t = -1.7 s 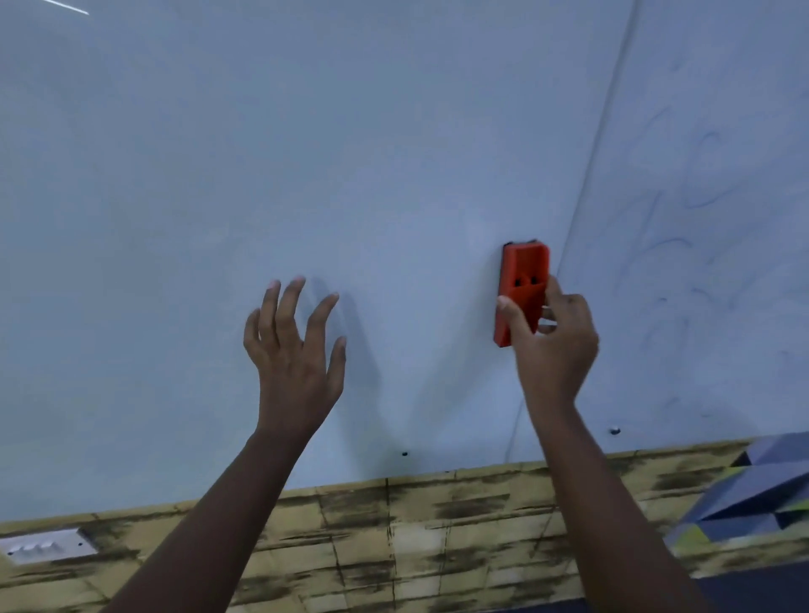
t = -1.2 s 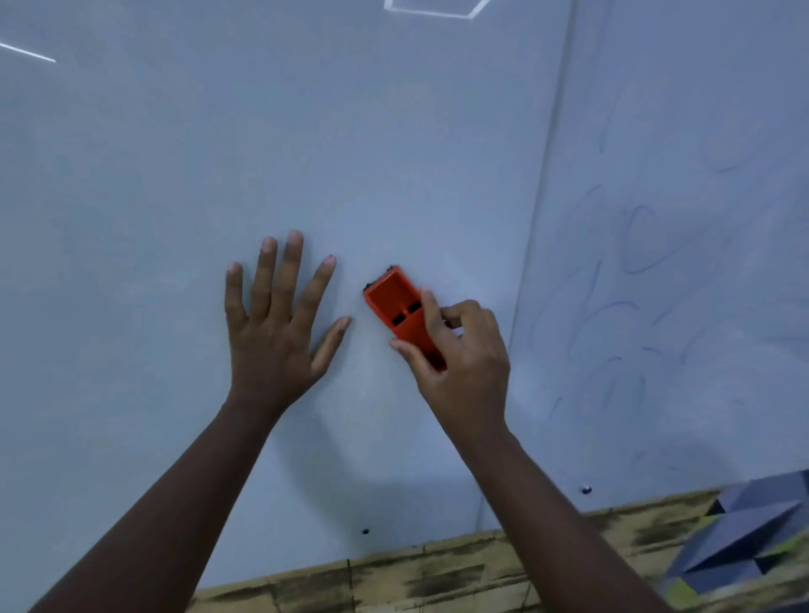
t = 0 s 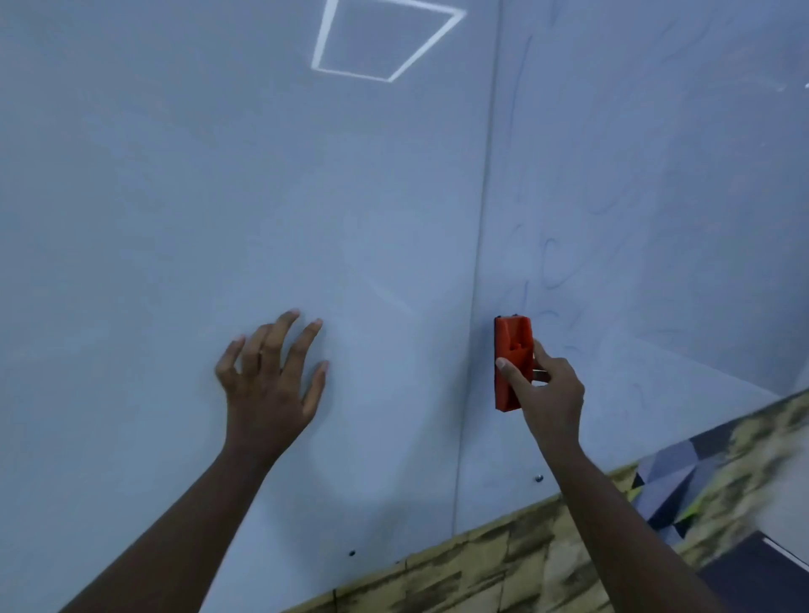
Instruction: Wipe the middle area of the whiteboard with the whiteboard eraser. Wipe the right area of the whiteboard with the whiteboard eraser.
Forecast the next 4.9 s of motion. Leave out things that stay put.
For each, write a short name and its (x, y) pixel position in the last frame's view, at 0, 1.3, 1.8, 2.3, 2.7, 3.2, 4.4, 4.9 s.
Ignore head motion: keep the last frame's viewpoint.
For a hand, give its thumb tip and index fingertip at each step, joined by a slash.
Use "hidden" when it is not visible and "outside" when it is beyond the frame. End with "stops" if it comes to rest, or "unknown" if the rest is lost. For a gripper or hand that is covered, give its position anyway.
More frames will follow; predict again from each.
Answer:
red whiteboard eraser: (513, 361) outside outside outside outside outside (577, 44) (550, 95)
left hand: (311, 353)/(299, 317) outside outside outside outside outside (477, 73)/(469, 7) (473, 114)/(464, 54)
right hand: (505, 360)/(535, 338) outside outside outside outside outside (574, 65)/(580, 19) (547, 125)/(559, 67)

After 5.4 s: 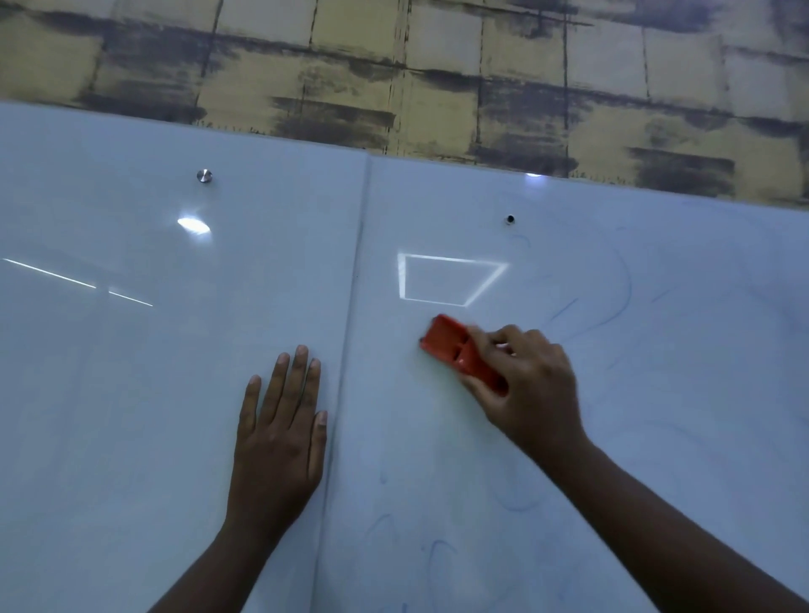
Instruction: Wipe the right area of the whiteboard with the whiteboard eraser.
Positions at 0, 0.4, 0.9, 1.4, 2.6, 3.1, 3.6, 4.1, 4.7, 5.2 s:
red whiteboard eraser: (464, 354) (417, 410) (448, 432) (457, 444) (477, 538) (442, 612) outside outside outside (374, 589)
left hand: (312, 414)/(304, 362) (313, 429)/(302, 376) (305, 461)/(297, 406) (303, 483)/(292, 428) (294, 538)/(283, 479) (290, 554)/(279, 495) (286, 575)/(272, 517) (285, 593)/(270, 533) (283, 612)/(269, 551) outside/(269, 563)
right hand: (470, 374)/(481, 326) (419, 434)/(431, 385) (464, 448)/(473, 403) (458, 465)/(479, 423) (464, 555)/(495, 519) outside/(471, 584) outside/(514, 612) outside outside outside/(399, 564)

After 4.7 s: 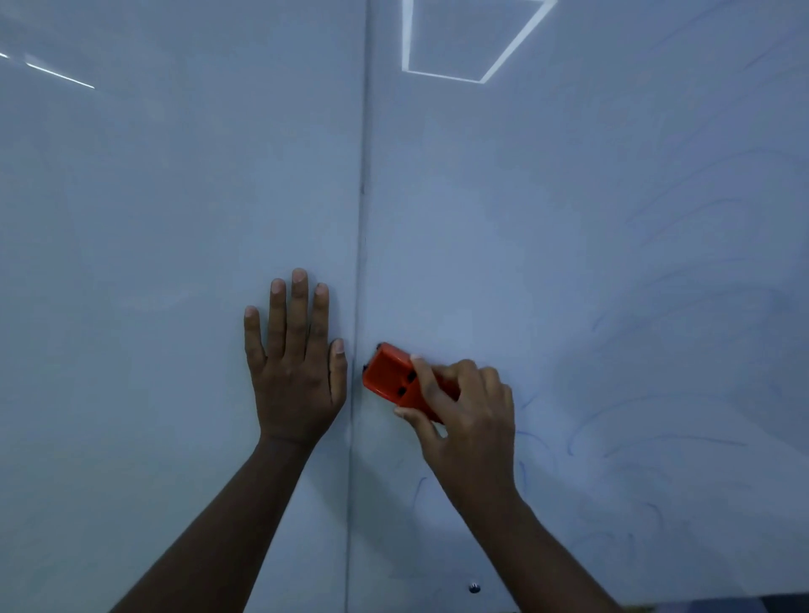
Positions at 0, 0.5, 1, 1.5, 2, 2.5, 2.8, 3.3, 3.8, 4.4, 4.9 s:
red whiteboard eraser: (410, 384) (418, 316) (540, 405) (389, 481) (459, 429) (393, 580) (415, 460) (387, 580) (400, 577) outside (472, 534)
left hand: (328, 336)/(305, 285) (330, 347)/(307, 296) (332, 365)/(311, 317) (336, 383)/(313, 337) (340, 408)/(322, 365) (342, 426)/(327, 386) (346, 436)/(329, 395) (348, 452)/(332, 414) (346, 463)/(332, 425) (349, 472)/(335, 434) (353, 484)/(343, 448)
right hand: (402, 401)/(422, 355) (406, 338)/(443, 295) (521, 411)/(562, 388) (373, 500)/(403, 460) (433, 435)/(477, 423) (364, 592)/(398, 588) (392, 467)/(427, 470) (365, 588)/(399, 593) (397, 574)/(414, 573) outside (485, 529)/(478, 542)

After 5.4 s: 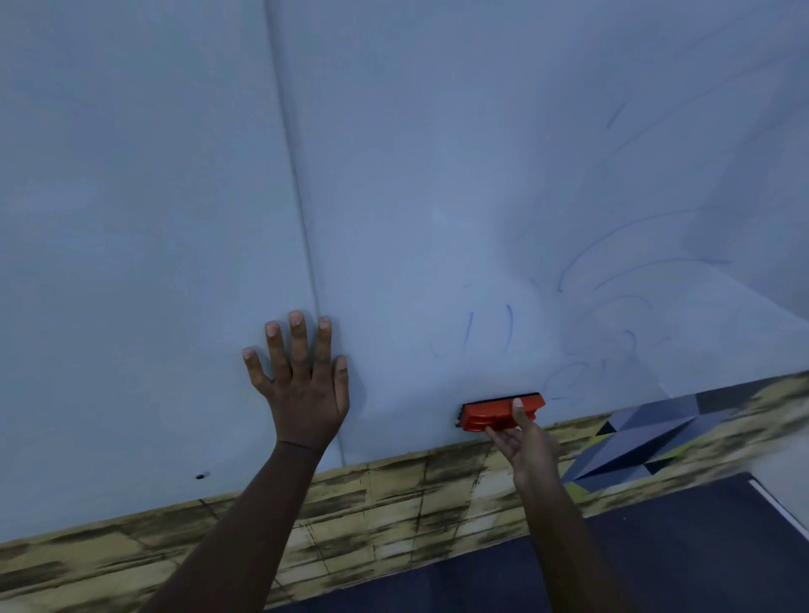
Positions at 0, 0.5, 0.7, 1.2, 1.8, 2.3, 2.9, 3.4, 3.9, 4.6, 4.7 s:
red whiteboard eraser: (501, 412) (509, 427) (492, 440) (464, 419) (533, 348) (432, 369) (574, 303) (453, 341) (592, 313) (536, 336) (567, 341)
left hand: (336, 352)/(310, 315) (381, 397)/(351, 358) (407, 406)/(363, 366) (404, 411)/(369, 374) (372, 390)/(358, 348) (374, 324)/(355, 278) (377, 329)/(360, 287) (379, 333)/(359, 291) (376, 333)/(357, 292) (374, 336)/(353, 299) (375, 336)/(354, 299)
right hand: (513, 403)/(509, 416) (523, 423)/(516, 433) (507, 432)/(492, 445) (473, 413)/(465, 424) (537, 340)/(559, 341) (419, 388)/(435, 350) (567, 303)/(594, 290) (443, 347)/(475, 299) (611, 299)/(619, 297) (533, 340)/(563, 318) (566, 340)/(580, 330)

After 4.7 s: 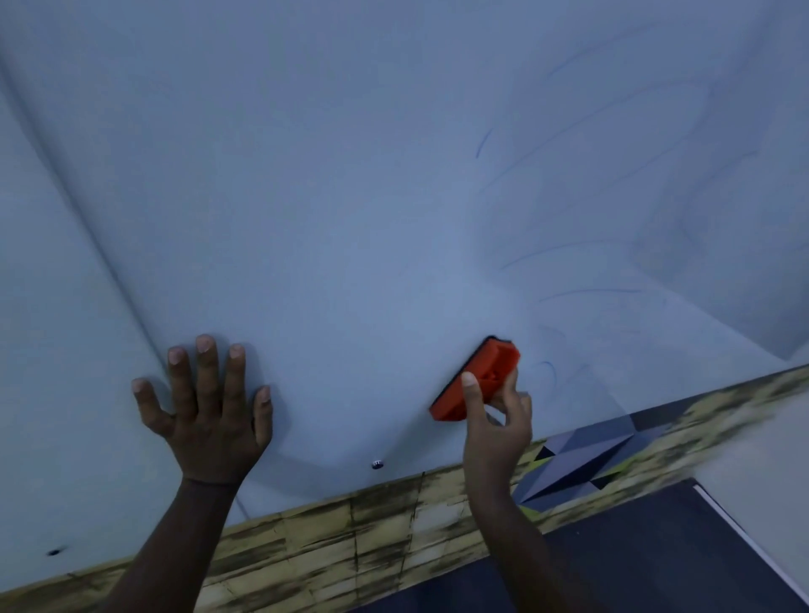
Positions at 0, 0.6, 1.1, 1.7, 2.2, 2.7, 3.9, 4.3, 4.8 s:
red whiteboard eraser: (477, 379) (419, 288) (463, 241) (384, 208) (580, 164) (427, 79) outside outside outside
left hand: (252, 385)/(213, 347) (256, 385)/(218, 345) (223, 205)/(195, 135) (274, 120)/outside (268, 125)/outside (276, 136)/(182, 7) outside outside outside
right hand: (473, 379)/(491, 366) (395, 294)/(442, 260) (466, 235)/(515, 209) (350, 212)/(412, 162) (575, 143)/(621, 128) (390, 83)/(462, 35) outside outside outside

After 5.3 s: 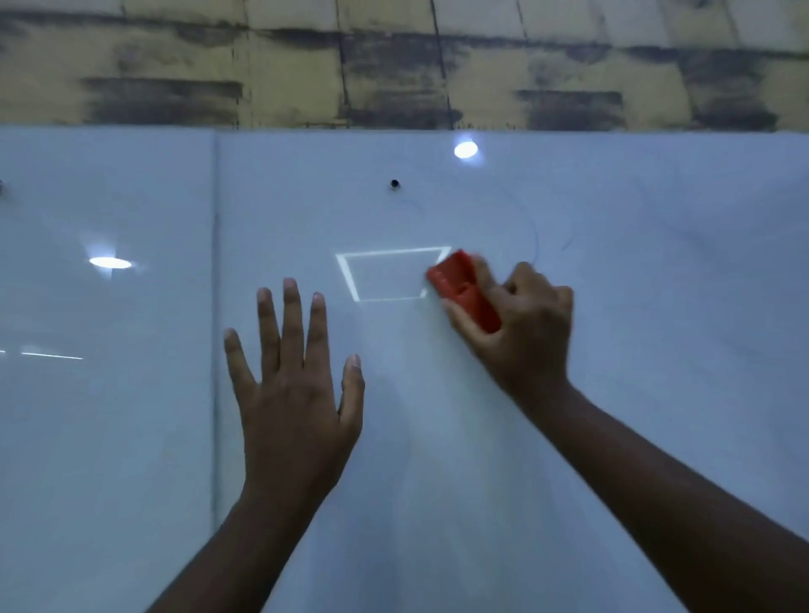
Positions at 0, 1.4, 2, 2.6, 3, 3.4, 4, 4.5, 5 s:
red whiteboard eraser: (465, 291) (496, 176) (344, 148) (534, 136) (493, 208) (546, 212) (625, 220) (562, 306) (680, 310)
left hand: (347, 360)/(308, 298) (361, 301)/(320, 249) (366, 301)/(323, 251) (363, 303)/(322, 252) (366, 303)/(327, 253) (483, 296)/(466, 243) (481, 315)/(460, 262) (488, 344)/(459, 290) (489, 372)/(461, 317)
right hand: (468, 296)/(496, 253) (485, 181)/(519, 150) (352, 159)/(347, 106) (534, 155)/(541, 107) (500, 233)/(488, 186) (561, 224)/(554, 174) (631, 243)/(639, 204) (593, 322)/(577, 282) (677, 334)/(690, 295)

